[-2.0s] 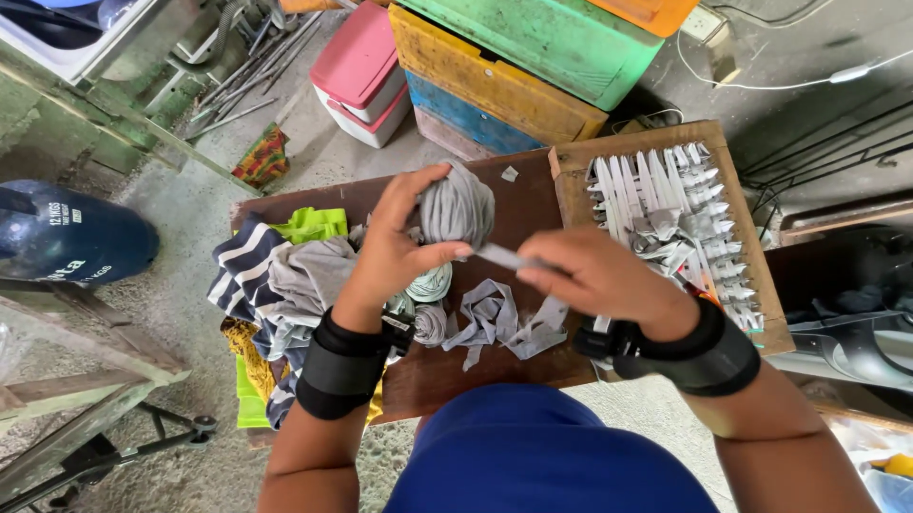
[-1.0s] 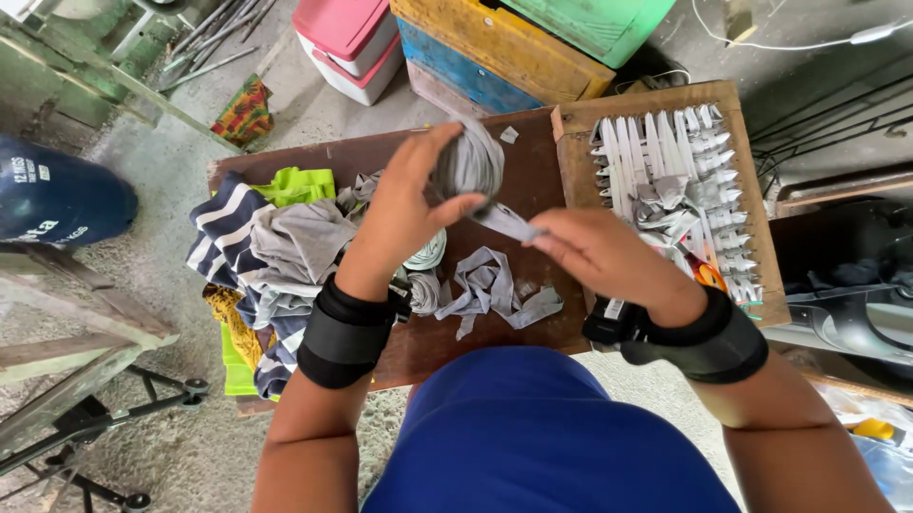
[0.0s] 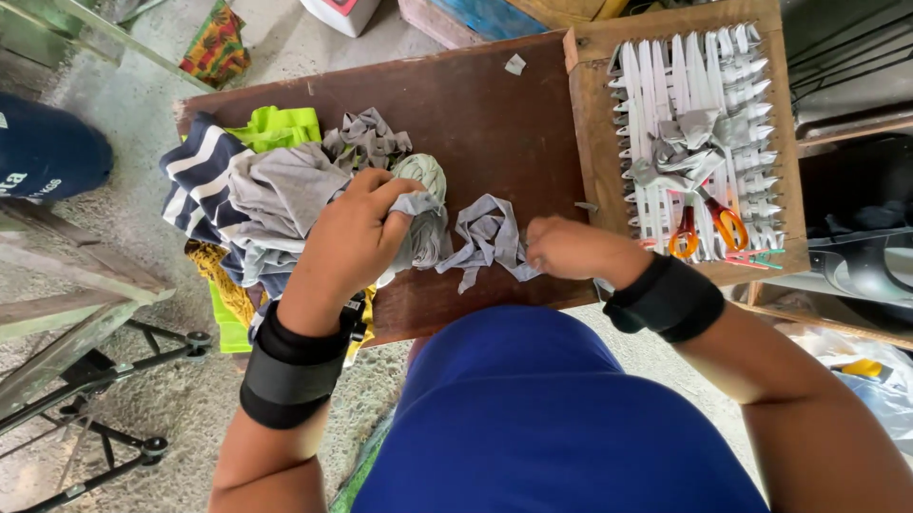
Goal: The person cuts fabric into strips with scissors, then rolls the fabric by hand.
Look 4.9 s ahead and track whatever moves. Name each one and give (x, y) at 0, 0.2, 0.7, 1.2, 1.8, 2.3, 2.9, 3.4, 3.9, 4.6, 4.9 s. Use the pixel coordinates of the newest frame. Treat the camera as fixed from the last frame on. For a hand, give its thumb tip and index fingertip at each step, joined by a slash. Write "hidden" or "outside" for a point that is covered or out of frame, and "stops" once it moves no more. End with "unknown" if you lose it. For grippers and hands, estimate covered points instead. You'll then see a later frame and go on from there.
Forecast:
grey fabric yarn ball: (421, 235) (422, 234) hidden hidden hidden hidden (499, 239) stops
long grey fabric strip: (491, 239) (486, 238) (604, 168) (719, 153) (616, 162) (636, 173) (632, 140) (661, 131) (726, 152) (580, 171) (567, 175)
left hand: (400, 211)/(420, 191) (412, 201)/(422, 175) (486, 234)/(481, 213) (480, 217)/(474, 209) (514, 223)/(488, 173) (566, 206)/(580, 202) (617, 129)/(663, 96) (583, 159)/(615, 117) (452, 153)/(461, 136) (583, 186)/(575, 171) (559, 191)/(555, 175)
right hand: (538, 262)/(535, 263) (543, 287)/(525, 293) (694, 168)/(688, 127) (752, 146)/(749, 122) (666, 154)/(656, 112) (699, 133)/(703, 92) (666, 163)/(693, 99) (756, 130)/(758, 93) outside (604, 177)/(606, 147) (582, 190)/(593, 179)

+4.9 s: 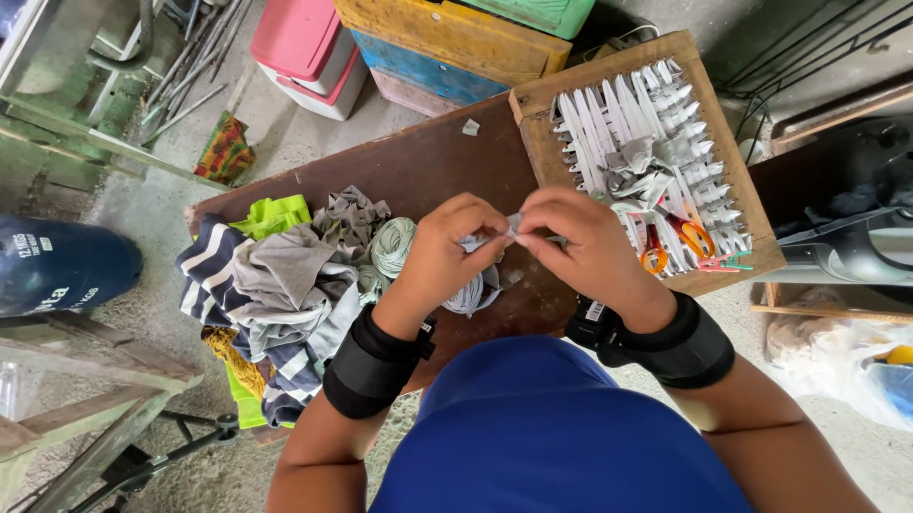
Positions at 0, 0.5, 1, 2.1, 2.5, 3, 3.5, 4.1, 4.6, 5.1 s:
long grey fabric strip: (502, 231) (520, 251) (486, 243) (477, 241) (468, 242) (475, 247) (480, 250) (471, 241) stops
orange-handled scissors: (668, 232) (668, 232) (659, 243) (752, 213) (598, 264) (589, 257) (592, 258) (600, 272) (590, 278) (579, 281)
left hand: (505, 243)/(499, 230) (515, 257)/(516, 242) (487, 244)/(487, 206) (488, 247)/(499, 235) (468, 249)/(480, 237) (471, 238)/(477, 216) (473, 237)/(477, 211) (483, 268)/(493, 249) (487, 284)/(504, 266) (489, 290)/(499, 268)
right hand: (522, 240)/(529, 229) (546, 247)/(547, 236) (676, 252)/(677, 245) (771, 272)/(779, 209) (660, 306)/(613, 250) (657, 300)/(605, 242) (656, 289)/(606, 241) (664, 295)/(613, 258) (646, 305)/(597, 262) (642, 308)/(584, 270)

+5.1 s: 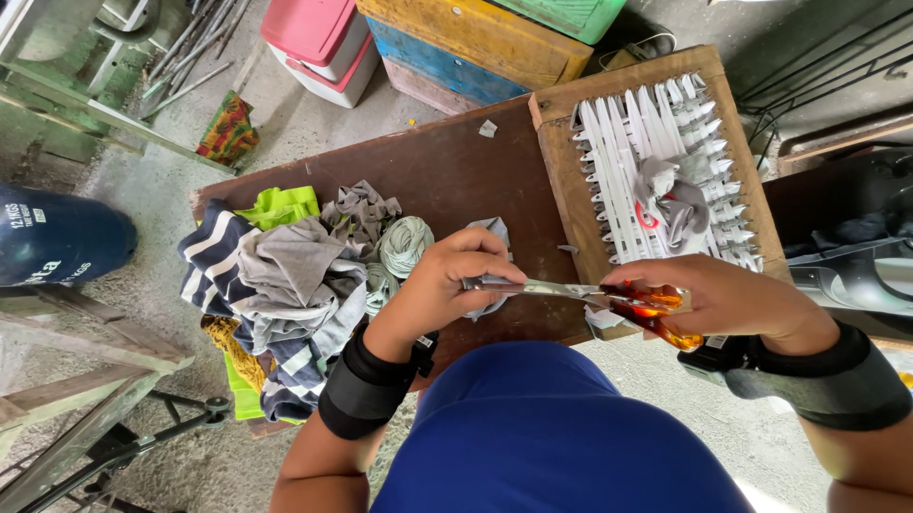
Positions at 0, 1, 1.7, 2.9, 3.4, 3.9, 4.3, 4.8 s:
long grey fabric strip: (492, 249) (490, 250) (492, 250) (493, 244) (610, 249) (648, 240) (671, 241) (592, 266)
orange-handled scissors: (599, 295) (601, 302) (588, 306) (659, 229) (657, 234) stops
left hand: (507, 299)/(520, 278) (501, 292)/(510, 278) (509, 301)/(522, 286) (475, 223)/(472, 222) (580, 247)/(596, 232) (523, 297)/(523, 275) (511, 336)/(502, 325) (507, 310)/(509, 279)
right hand: (660, 324)/(602, 282) (651, 338)/(601, 293) (630, 350)/(585, 297) (663, 241)/(664, 221) (566, 263)/(560, 227) (723, 162)/(719, 172) (697, 182)/(713, 183) (593, 243)/(565, 210)

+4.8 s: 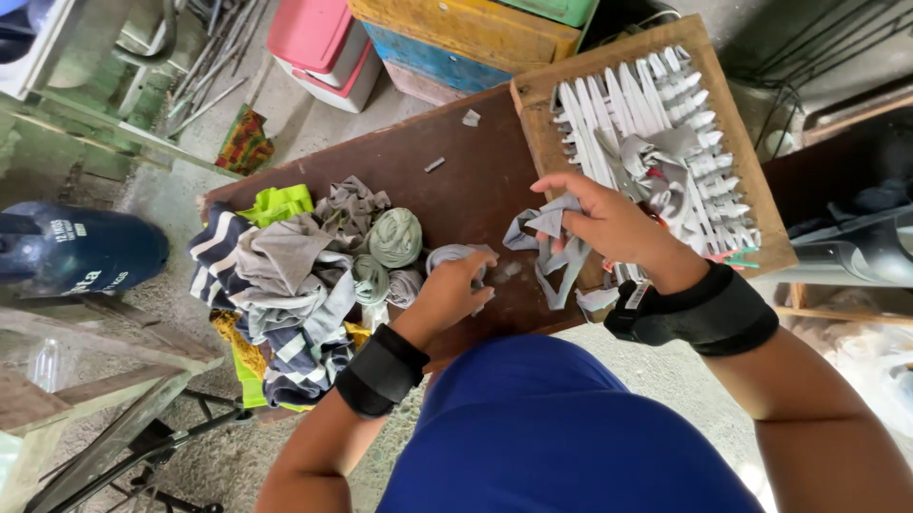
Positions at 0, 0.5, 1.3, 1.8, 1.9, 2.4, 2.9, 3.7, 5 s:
long grey fabric strip: (551, 239) (477, 240) stops
orange-handled scissors: (649, 211) (649, 211) (649, 211) (624, 214) (624, 210) (646, 203) (448, 203) (454, 159) (462, 181)
left hand: (490, 292)/(492, 262) (466, 275)/(481, 257) (488, 263)/(501, 252) (479, 247)/(480, 245) (482, 243)/(476, 252) (453, 241)/(470, 244) (469, 249)/(481, 246) (460, 242)/(477, 246) (395, 214)/(402, 238)
right hand: (564, 221)/(536, 189) (496, 271)/(462, 233) (513, 247)/(506, 243) (635, 233)/(634, 225) (626, 241)/(638, 228) (660, 247)/(664, 216) (478, 232)/(466, 196) (470, 207)/(469, 162) (480, 222)/(473, 183)

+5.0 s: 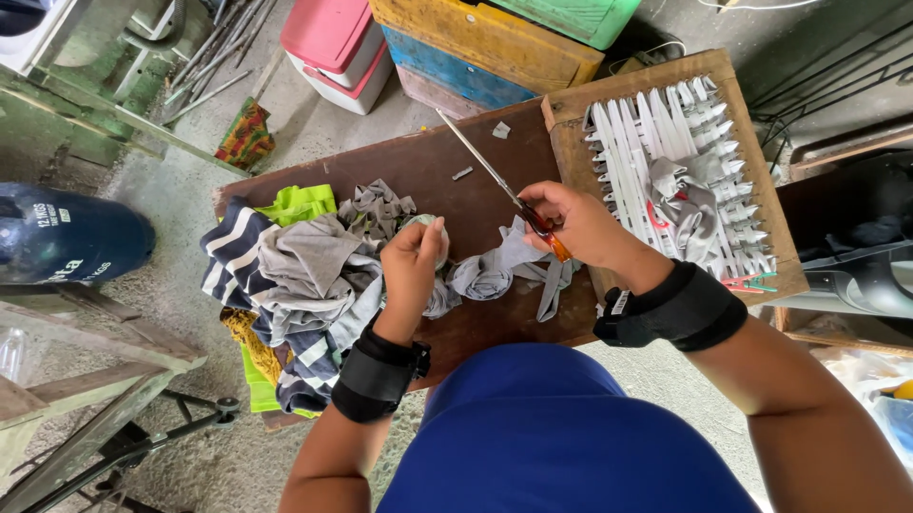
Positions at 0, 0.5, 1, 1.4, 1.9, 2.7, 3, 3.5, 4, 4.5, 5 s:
orange-handled scissors: (516, 200) (506, 195) (497, 200) (508, 191) (514, 203) (515, 202) (504, 193) (545, 245) (549, 278) stops
left hand: (438, 228)/(441, 252) (503, 260)/(505, 248) (495, 256)/(501, 256) (499, 266)/(507, 250) (478, 256)/(485, 234) (498, 258)/(486, 214) (492, 262)/(494, 258) (471, 248)/(469, 215) (483, 250)/(475, 216) (485, 248)/(474, 211) (484, 250)/(468, 209)
right hand: (528, 241)/(520, 201) (511, 237)/(506, 193) (504, 251)/(497, 202) (509, 236)/(507, 194) (523, 246)/(522, 207) (514, 244)/(513, 202) (504, 233)/(503, 193) (550, 286)/(552, 244) (557, 322)/(555, 277) (555, 313)/(553, 274) (551, 314)/(551, 278)

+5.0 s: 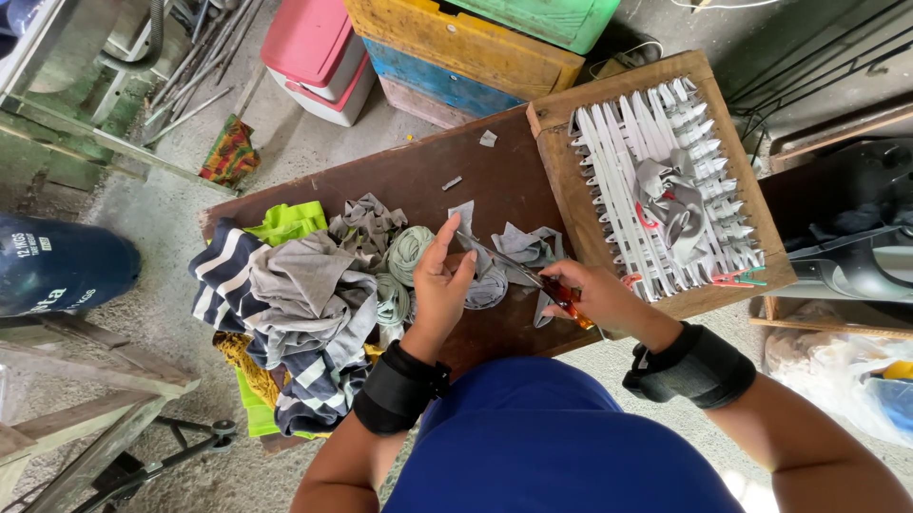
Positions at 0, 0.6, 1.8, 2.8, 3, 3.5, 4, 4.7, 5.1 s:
left hand: (475, 256)/(456, 216) (467, 246)/(466, 249) (465, 249)/(466, 240) (473, 254)/(472, 258) (476, 257)/(471, 260) (470, 247)/(467, 254) (469, 251)/(464, 263) (471, 270)/(475, 224) (470, 266)/(479, 257)
right hand: (544, 316)/(543, 280) (545, 311)/(543, 275) (533, 309)/(534, 267) (527, 310)/(528, 266) (532, 310)/(530, 268) (531, 313)/(529, 267) (536, 315)/(528, 272) (552, 332)/(534, 298) (552, 335)/(535, 300)

